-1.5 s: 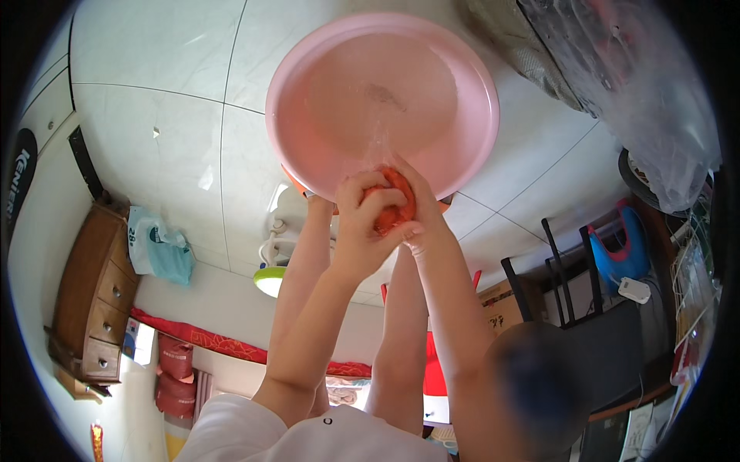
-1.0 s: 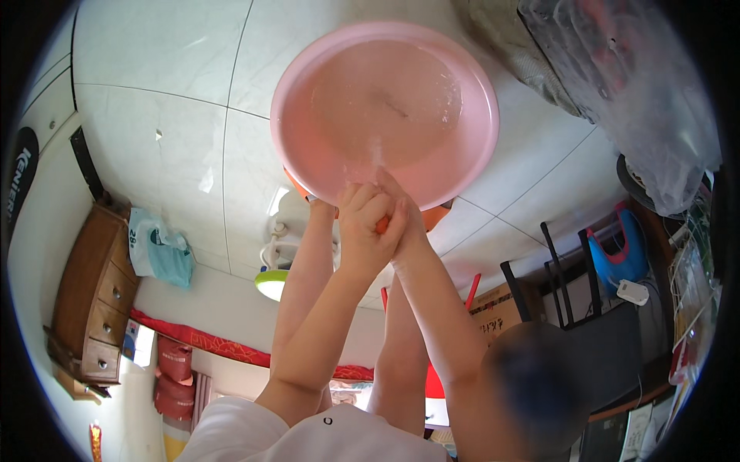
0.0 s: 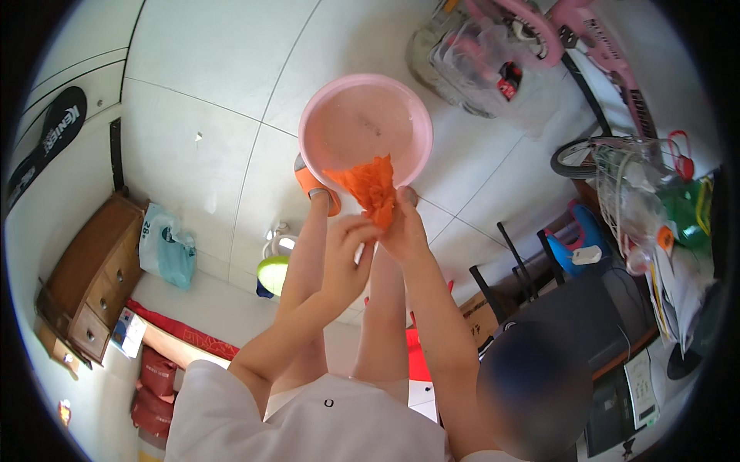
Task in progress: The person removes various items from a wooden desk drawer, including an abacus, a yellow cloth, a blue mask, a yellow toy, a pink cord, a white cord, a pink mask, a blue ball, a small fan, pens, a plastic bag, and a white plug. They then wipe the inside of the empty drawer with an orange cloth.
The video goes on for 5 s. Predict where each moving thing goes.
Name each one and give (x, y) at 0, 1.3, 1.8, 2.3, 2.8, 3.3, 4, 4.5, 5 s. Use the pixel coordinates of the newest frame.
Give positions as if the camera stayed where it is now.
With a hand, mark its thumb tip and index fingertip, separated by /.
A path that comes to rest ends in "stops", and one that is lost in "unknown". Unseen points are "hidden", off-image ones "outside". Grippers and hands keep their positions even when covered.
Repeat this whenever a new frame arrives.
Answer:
orange cloth: (372, 188) hidden outside (423, 448) (415, 411) (420, 393) (445, 384) (450, 423) (424, 451)
small red plastic chair: (417, 356) (417, 356) (417, 356) (417, 356) (424, 354) (421, 335) (432, 251) (463, 328) (450, 330)

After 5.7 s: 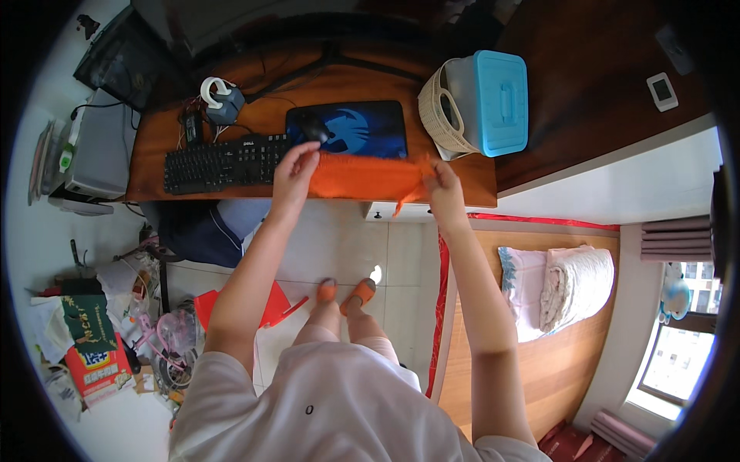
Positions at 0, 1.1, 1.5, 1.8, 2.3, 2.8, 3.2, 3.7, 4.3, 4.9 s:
orange cloth: (368, 179) (352, 166) stops
wooden drawer with white front: (414, 209) (421, 218) (417, 212) (430, 220) (432, 234) (431, 249) (432, 255) (431, 262) (427, 268) (435, 267)
green abacus with colorful beads: hidden hidden hidden hidden (487, 234) (487, 234) (487, 234) (487, 234) (487, 234) (466, 250)
left hand: (317, 157)/(320, 148) (400, 238)/(406, 228) (410, 242)/(416, 221) (411, 252)/(415, 228) (410, 270)/(412, 265) (412, 289)/(412, 291) (414, 297)/(413, 301) (408, 316)/(407, 317) (405, 325)/(406, 333) (406, 277)/(414, 277)
right hand: (425, 179)/(420, 165) (429, 228)/(432, 213) (427, 227)/(427, 212) (430, 255)/(426, 242) (430, 269)/(425, 262) (427, 284)/(426, 287) (424, 294)/(426, 294) (422, 308)/(424, 311) (420, 321)/(417, 322) (416, 286)/(457, 271)

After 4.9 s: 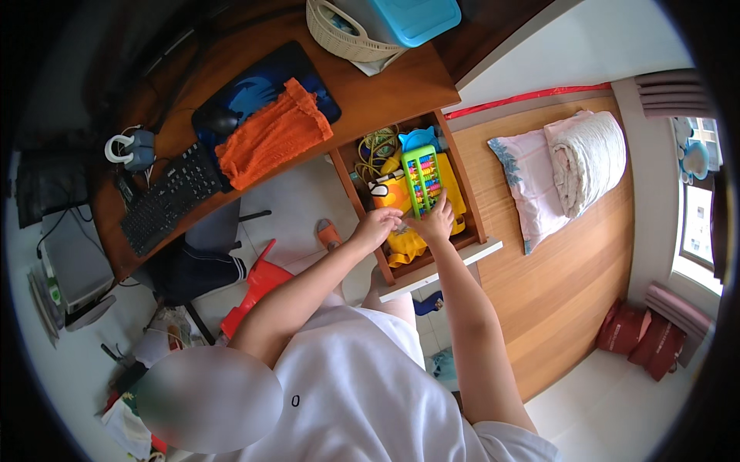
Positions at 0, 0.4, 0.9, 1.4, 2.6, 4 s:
green abacus with colorful beads: (424, 181) (407, 193) (390, 150) (292, 55) (318, 59) (324, 65)
yellow cloth bag: (405, 204) (405, 204) (405, 204) (405, 204) (405, 204) (428, 204)
left hand: (392, 219)/(402, 214) (365, 220)/(375, 216) (368, 171)/(369, 166) (266, 89)/(283, 91) (285, 71)/(290, 61) (393, 195)/(394, 169)
right hand: (410, 221)/(448, 188) (397, 226)/(443, 203) (380, 237)/(419, 187) (339, 133)/(376, 107) (352, 114)/(364, 106) (408, 243)/(424, 243)

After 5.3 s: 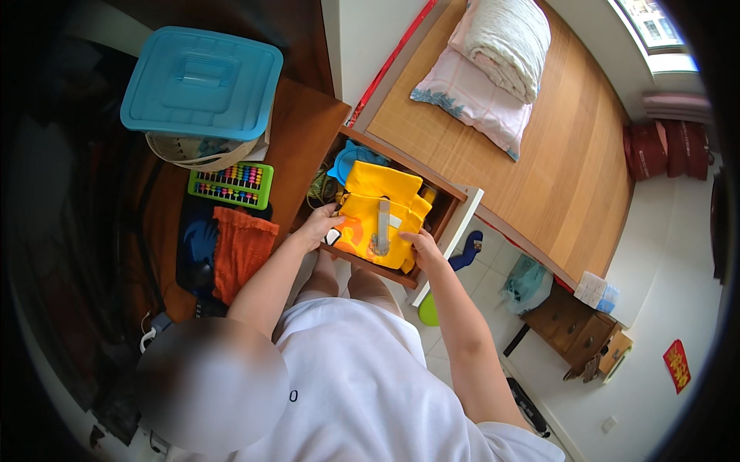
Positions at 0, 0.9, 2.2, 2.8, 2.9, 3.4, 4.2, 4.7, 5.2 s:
yellow cloth bag: (379, 217) (286, 236) (190, 218) (190, 221) (185, 224) (185, 216) stops
blue plastic mask: (353, 159) (353, 159) (353, 159) (353, 159) (353, 159) (353, 159) (353, 159) (358, 167) (362, 177)
left hand: (345, 217)/(350, 208) (249, 256)/(251, 236) (185, 253)/(181, 248) (190, 261)/(174, 253) (183, 264)/(172, 255) (252, 247)/(245, 222) (343, 187)/(330, 181) (343, 182)/(334, 180) (343, 190)/(342, 187)
right hand: (401, 234)/(403, 225) (323, 255)/(328, 228) (201, 197)/(199, 173) (211, 212)/(188, 184) (206, 222)/(184, 193) (287, 231)/(278, 194) (372, 203)/(381, 189) (366, 195)/(376, 184) (369, 207)/(374, 199)

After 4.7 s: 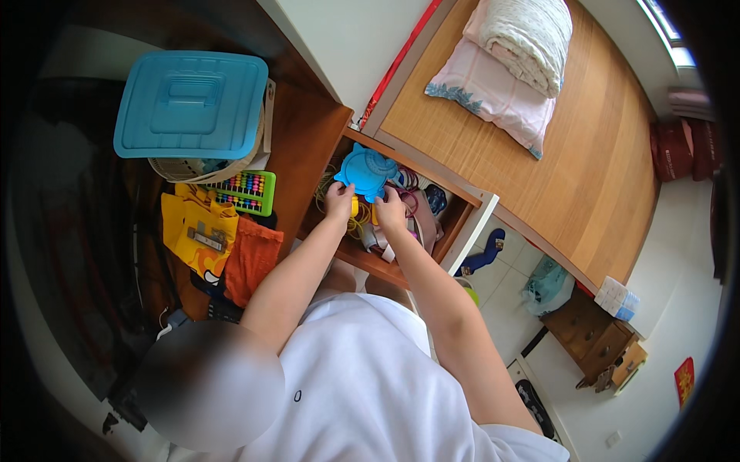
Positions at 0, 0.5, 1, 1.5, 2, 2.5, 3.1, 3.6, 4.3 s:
blue plastic mask: (367, 171) (369, 182) (347, 216) (245, 247) (205, 234) (200, 234) stops
yellow jump rope: (358, 211) (358, 211) (358, 211) (358, 211) (358, 211) (358, 211) (358, 211) (364, 190) (368, 195)
left hand: (353, 184)/(345, 181) (352, 194)/(351, 190) (333, 226)/(333, 219) (243, 259)/(245, 250) (202, 249)/(200, 245) (207, 251)/(196, 245) (302, 238)/(299, 213) (360, 207)/(345, 189) (370, 207)/(365, 201)
right hand: (376, 198)/(388, 186) (379, 211)/(385, 202) (384, 217)/(381, 210) (286, 236)/(284, 232) (235, 228)/(233, 214) (234, 236)/(233, 214) (306, 235)/(317, 205) (376, 218)/(389, 197) (375, 214)/(381, 198)

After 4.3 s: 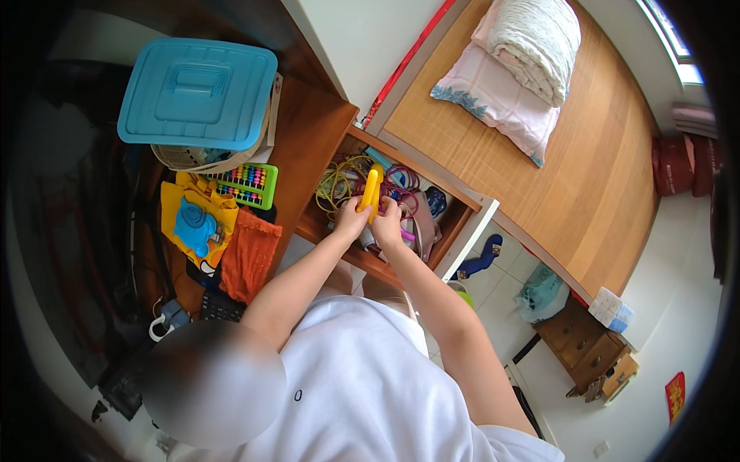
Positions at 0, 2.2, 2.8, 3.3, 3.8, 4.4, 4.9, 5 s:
yellow jump rope: (370, 194) (239, 261) (157, 272) (213, 223) (223, 216) (222, 224) (214, 234) (214, 234)
left hand: (371, 205)/(366, 200) (240, 272)/(246, 252) (157, 290)/(152, 274) (213, 248)/(195, 243) (218, 229)/(195, 213) (206, 240)/(184, 231) (226, 248)/(222, 223) (252, 242)/(250, 216)
right hand: (375, 213)/(383, 198) (269, 291)/(248, 271) (202, 288)/(202, 271) (221, 222)/(224, 226) (244, 216)/(246, 216) (230, 226)/(230, 209) (257, 210)/(254, 204) (279, 209)/(273, 203)

